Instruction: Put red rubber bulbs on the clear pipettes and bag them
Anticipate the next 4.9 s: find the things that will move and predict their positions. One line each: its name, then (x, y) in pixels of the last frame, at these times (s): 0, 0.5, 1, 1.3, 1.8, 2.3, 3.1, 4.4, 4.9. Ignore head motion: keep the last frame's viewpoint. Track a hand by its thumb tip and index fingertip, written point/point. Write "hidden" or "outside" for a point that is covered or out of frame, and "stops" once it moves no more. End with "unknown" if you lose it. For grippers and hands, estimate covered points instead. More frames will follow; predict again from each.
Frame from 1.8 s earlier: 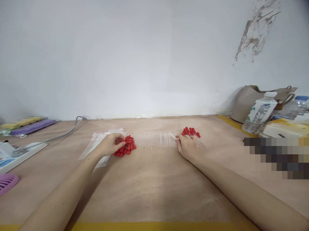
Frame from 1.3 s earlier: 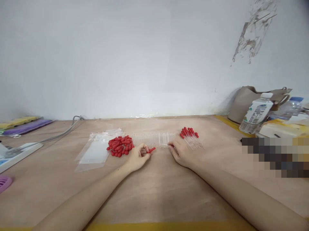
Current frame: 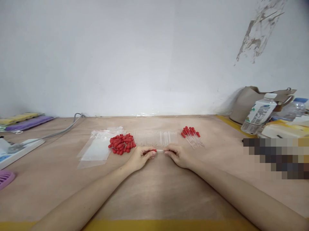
red rubber bulb: (153, 151) (153, 151) (153, 154) (152, 153) (153, 155) (154, 157) (191, 127) hidden hidden
clear pipette: (161, 151) (162, 151) (162, 153) (162, 152) (163, 155) (163, 156) (196, 133) hidden hidden
left hand: (156, 153)/(158, 155) (157, 154)/(158, 154) (157, 155)/(158, 157) (157, 155)/(158, 157) (159, 158)/(159, 160) (158, 158)/(160, 161) (154, 156)/(154, 146) (147, 147)/(147, 147) (127, 138)/(126, 140)
right hand: (166, 152)/(164, 155) (167, 152)/(164, 152) (168, 154)/(165, 155) (167, 153)/(164, 154) (166, 155)/(166, 158) (164, 155)/(168, 162) (195, 132)/(196, 135) (182, 138)/(183, 140) (179, 138)/(180, 139)

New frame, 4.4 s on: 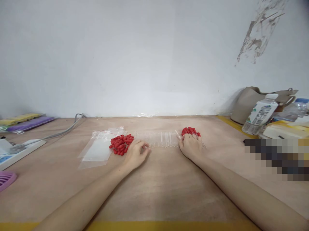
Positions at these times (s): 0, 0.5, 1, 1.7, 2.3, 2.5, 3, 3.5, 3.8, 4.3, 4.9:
red rubber bulb: hidden (129, 136) (132, 137) (152, 149) (154, 148) (153, 149) (155, 152) (157, 155) (153, 152) stops
clear pipette: (178, 135) (176, 137) (175, 137) (168, 144) (163, 148) (163, 150) (163, 152) (164, 155) (164, 151) (164, 154) (163, 154)
left hand: (148, 148)/(148, 147) (128, 138)/(127, 141) (132, 136)/(131, 138) (152, 152)/(152, 150) (157, 152)/(157, 147) (158, 152)/(159, 151) (159, 155)/(159, 156) (159, 157)/(162, 156) (157, 154)/(159, 152) (158, 157)/(160, 157) (157, 156)/(159, 154)
right hand: (183, 139)/(184, 141) (180, 139)/(181, 140) (180, 139)/(180, 140) (174, 146)/(171, 145) (168, 152)/(166, 153) (167, 153)/(166, 155) (169, 153)/(167, 155) (169, 154)/(166, 156) (169, 152)/(167, 153) (167, 155)/(166, 158) (165, 155)/(166, 159)

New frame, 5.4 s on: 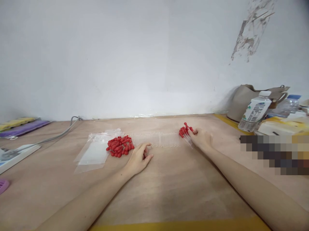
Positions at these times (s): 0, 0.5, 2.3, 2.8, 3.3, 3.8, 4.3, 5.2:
red rubber bulb: hidden hidden hidden (152, 149) (152, 152) (152, 154) (152, 156) (178, 128)
clear pipette: hidden hidden (172, 135) (161, 148) (161, 153) (161, 154) (161, 155) (183, 134)
right hand: (189, 131)/(191, 136) (186, 134)/(189, 137) (175, 140)/(171, 137) (168, 151)/(165, 151) (166, 153)/(164, 156) (166, 153)/(165, 155) (163, 154)/(165, 158) (182, 134)/(186, 139)

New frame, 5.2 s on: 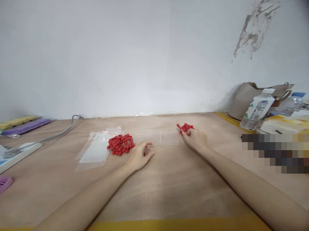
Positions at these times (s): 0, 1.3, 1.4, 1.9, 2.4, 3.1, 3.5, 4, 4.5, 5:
red rubber bulb: hidden hidden hidden (132, 142) (142, 140) (152, 146) (153, 147) (153, 147) (155, 154) (154, 152)
clear pipette: hidden (177, 135) (177, 135) (171, 135) (169, 137) (162, 147) (162, 147) (162, 148) (162, 153) (162, 152)
left hand: (153, 153)/(152, 145) (154, 153)/(154, 148) (154, 153)/(154, 149) (133, 146)/(128, 145) (139, 141)/(140, 140) (153, 147)/(154, 147) (155, 150)/(156, 148) (155, 150)/(156, 150) (158, 154)/(159, 157) (157, 154)/(159, 156)
right hand: (183, 133)/(186, 137) (178, 135)/(183, 144) (179, 136)/(183, 143) (175, 138)/(175, 141) (174, 139)/(173, 141) (168, 148)/(167, 149) (167, 149)/(167, 150) (166, 150)/(166, 151) stops

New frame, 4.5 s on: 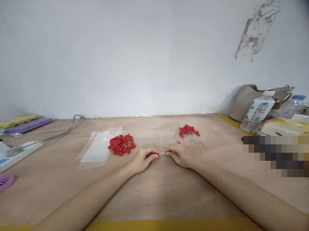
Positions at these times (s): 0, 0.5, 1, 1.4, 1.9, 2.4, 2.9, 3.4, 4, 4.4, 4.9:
red rubber bulb: (155, 154) (155, 153) (154, 154) (154, 155) (164, 132) (181, 129) hidden hidden hidden hidden hidden
clear pipette: (163, 153) (163, 152) (163, 153) (163, 154) (171, 138) (186, 136) hidden hidden hidden hidden hidden
red rubber bulb: hidden hidden hidden hidden hidden hidden hidden hidden (134, 144) (149, 145) (158, 155)
clear pipette: hidden hidden hidden hidden hidden hidden hidden (178, 136) (175, 134) (175, 133) (168, 142)
left hand: (158, 155)/(160, 157) (158, 155)/(159, 157) (158, 156)/(160, 157) (158, 156)/(161, 156) (154, 152)/(154, 141) (155, 154)/(157, 152) (155, 154)/(157, 154) (155, 154)/(156, 152) (137, 145)/(132, 147) (146, 147)/(145, 147) (161, 158)/(160, 154)
right hand: (167, 153)/(166, 155) (167, 152)/(166, 154) (165, 152)/(165, 157) (163, 153)/(164, 159) (175, 139)/(171, 138) (186, 134)/(187, 133) (178, 136)/(181, 141) (180, 136)/(183, 140) (179, 139)/(175, 136) (180, 138)/(176, 136) (174, 144)/(171, 144)

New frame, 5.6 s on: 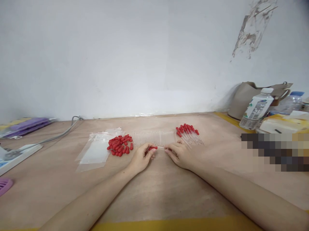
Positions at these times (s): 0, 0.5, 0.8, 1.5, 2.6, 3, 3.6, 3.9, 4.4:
red rubber bulb: (153, 148) (155, 152) (156, 154) (154, 152) (154, 151) (185, 124) hidden hidden hidden
clear pipette: (162, 148) (163, 153) (163, 154) (162, 152) (162, 151) (189, 131) hidden hidden hidden
left hand: (155, 149)/(156, 149) (157, 153)/(159, 155) (158, 155)/(160, 158) (156, 154)/(159, 153) (155, 153)/(158, 148) (153, 154)/(156, 146) (154, 154)/(156, 150) (154, 153)/(156, 152) (145, 146)/(141, 145)
right hand: (168, 150)/(164, 150) (167, 154)/(165, 155) (168, 155)/(166, 157) (168, 153)/(166, 154) (165, 152)/(166, 154) (188, 130)/(190, 135) (179, 135)/(183, 139) (176, 135)/(181, 142) (179, 138)/(183, 143)

